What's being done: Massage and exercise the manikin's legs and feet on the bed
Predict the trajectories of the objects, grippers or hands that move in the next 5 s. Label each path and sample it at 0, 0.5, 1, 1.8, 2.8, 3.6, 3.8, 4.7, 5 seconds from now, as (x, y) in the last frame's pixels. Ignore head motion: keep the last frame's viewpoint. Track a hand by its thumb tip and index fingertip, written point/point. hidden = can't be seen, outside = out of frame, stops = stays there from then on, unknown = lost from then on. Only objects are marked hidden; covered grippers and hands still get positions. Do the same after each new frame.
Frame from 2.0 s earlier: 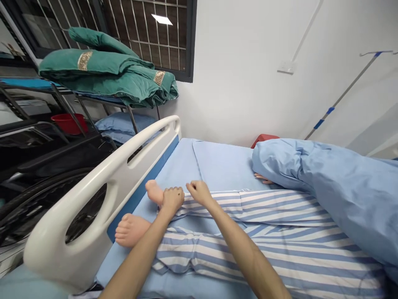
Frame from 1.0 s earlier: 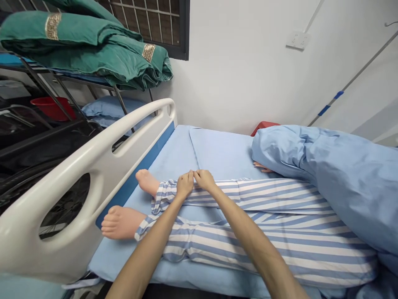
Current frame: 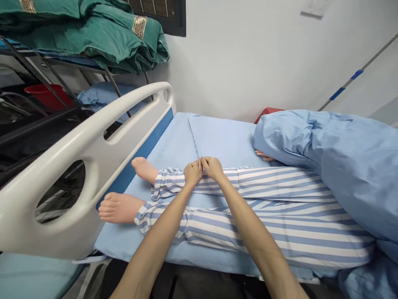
left hand: (200, 162)/(200, 166) (208, 156)/(213, 164) (219, 152)/(223, 162) (249, 158)/(252, 167) (281, 163)/(281, 172) (181, 158)/(183, 166) (189, 161)/(189, 168) (224, 163)/(222, 168) (236, 164)/(235, 170)
right hand: (201, 159)/(203, 168) (213, 154)/(214, 165) (225, 156)/(226, 166) (257, 153)/(258, 165) (291, 158)/(284, 166) (182, 161)/(183, 171) (196, 157)/(197, 169) (241, 154)/(240, 166) (251, 158)/(250, 168)

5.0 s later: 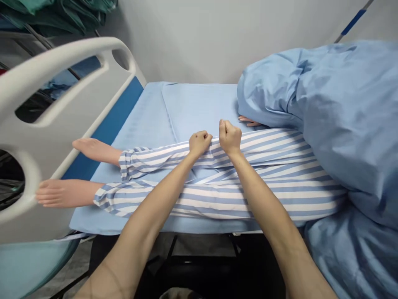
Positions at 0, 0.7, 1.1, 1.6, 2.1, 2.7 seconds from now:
left hand: (207, 137)/(204, 143) (235, 126)/(236, 137) (158, 138)/(161, 142) unknown
right hand: (218, 127)/(220, 139) (268, 119)/(261, 129) (247, 130)/(245, 134) (133, 147)/(137, 154) (176, 130)/(177, 140) (217, 129)/(214, 138)

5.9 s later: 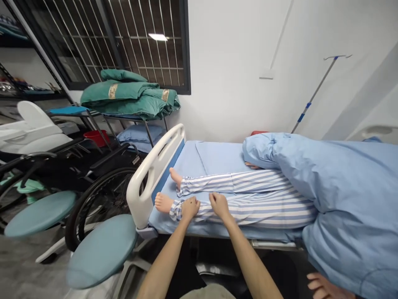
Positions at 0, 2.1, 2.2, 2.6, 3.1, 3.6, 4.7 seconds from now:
left hand: (196, 200)/(196, 202) (194, 198)/(196, 197) (194, 197)/(195, 198) (195, 193)/(197, 200) (202, 194)/(204, 198) (208, 191)/(211, 200) (215, 194)/(217, 199)
right hand: (210, 193)/(210, 201) (199, 194)/(198, 203) (198, 193)/(198, 202) (202, 194)/(202, 203) (204, 190)/(204, 200) (212, 191)/(210, 200) (218, 190)/(218, 200)

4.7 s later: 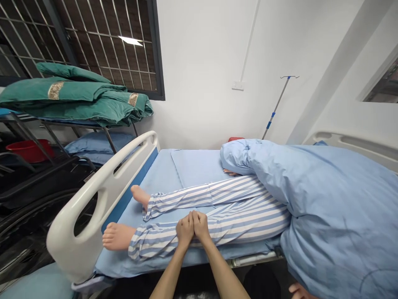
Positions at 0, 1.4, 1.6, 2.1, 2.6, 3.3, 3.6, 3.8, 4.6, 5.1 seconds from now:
left hand: (190, 213)/(194, 218) (200, 210)/(202, 221) (201, 207)/(202, 220) (207, 209)/(211, 219) (214, 204)/(215, 217) (218, 208)/(220, 219) (223, 203)/(224, 215) (225, 205)/(229, 215) (234, 203)/(238, 214) (235, 206)/(237, 217)
right hand: (194, 209)/(194, 221) (207, 205)/(209, 217) (210, 205)/(212, 217) (210, 204)/(210, 215) (219, 207)/(218, 219) (222, 206)/(224, 218) (228, 204)/(229, 215) (230, 203)/(230, 215) (240, 203)/(239, 214) (241, 201)/(241, 213)

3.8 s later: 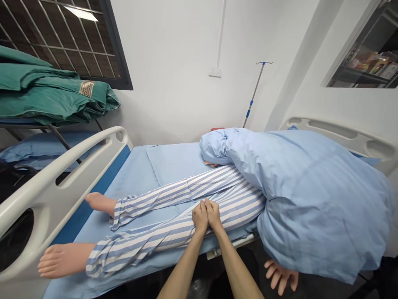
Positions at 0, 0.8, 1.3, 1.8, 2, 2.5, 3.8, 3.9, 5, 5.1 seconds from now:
left hand: (202, 200)/(206, 210) (211, 197)/(215, 207) (213, 199)/(215, 211) (220, 194)/(221, 205) (221, 197)/(223, 208) (224, 194)/(224, 206) (235, 190)/(238, 200) (233, 190)/(239, 199) (241, 190)/(244, 201) (242, 190)/(245, 201)
right hand: (206, 198)/(207, 210) (216, 196)/(216, 208) (217, 194)/(218, 206) (225, 193)/(221, 205) (223, 192)/(221, 204) (228, 192)/(229, 204) (239, 186)/(240, 197) (235, 185)/(238, 196) (247, 181)/(249, 191) (248, 182)/(249, 192)

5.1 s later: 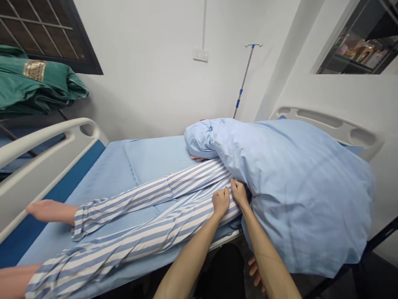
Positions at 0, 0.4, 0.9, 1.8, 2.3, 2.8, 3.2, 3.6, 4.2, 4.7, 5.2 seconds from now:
left hand: (226, 186)/(229, 198) (173, 194)/(167, 207) (87, 234)/(77, 255) (74, 238)/(75, 252) outside (72, 234)/(74, 252) (83, 239)/(86, 250) (73, 234)/(74, 252) (84, 233)/(87, 249) (91, 231)/(98, 245) (93, 228)/(98, 244)
right hand: (232, 178)/(233, 188) (232, 180)/(234, 189) (231, 182)/(236, 190) (65, 242)/(66, 259) (81, 240)/(80, 258) (85, 237)/(79, 256) (76, 237)/(76, 254) (90, 231)/(84, 252) (89, 231)/(91, 246) (93, 227)/(94, 245) (99, 226)/(100, 242)

